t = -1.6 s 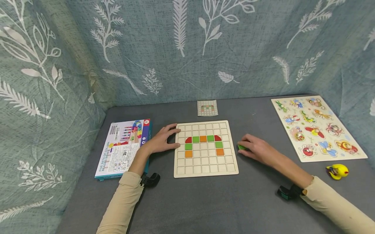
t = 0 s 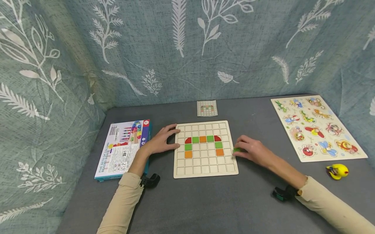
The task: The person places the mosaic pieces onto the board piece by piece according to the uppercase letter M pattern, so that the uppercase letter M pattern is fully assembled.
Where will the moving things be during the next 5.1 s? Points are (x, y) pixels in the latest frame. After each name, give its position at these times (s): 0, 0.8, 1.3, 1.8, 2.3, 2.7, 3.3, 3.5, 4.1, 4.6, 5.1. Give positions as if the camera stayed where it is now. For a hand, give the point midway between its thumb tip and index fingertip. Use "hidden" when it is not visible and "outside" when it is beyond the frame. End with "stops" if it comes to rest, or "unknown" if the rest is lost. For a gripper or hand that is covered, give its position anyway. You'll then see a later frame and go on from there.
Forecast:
green square mosaic tile: (237, 150) (232, 146) (226, 148) (221, 150) (217, 151) (216, 150) (213, 151) (211, 151) (205, 148) stops
right hand: (225, 152) (223, 148) (217, 150) (212, 151) (209, 151) (208, 151) (204, 151) (203, 150) (196, 148) stops

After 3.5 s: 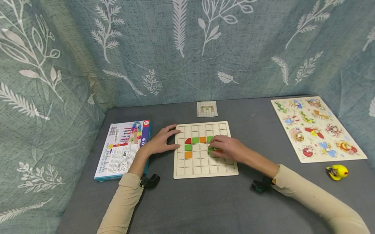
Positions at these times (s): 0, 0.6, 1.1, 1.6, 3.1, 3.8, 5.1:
green square mosaic tile: (211, 151) (205, 148) (202, 148) (203, 148) (202, 148) hidden (203, 147)
right hand: (203, 150) (196, 148) (193, 148) (194, 148) (195, 150) (193, 150) (198, 137)

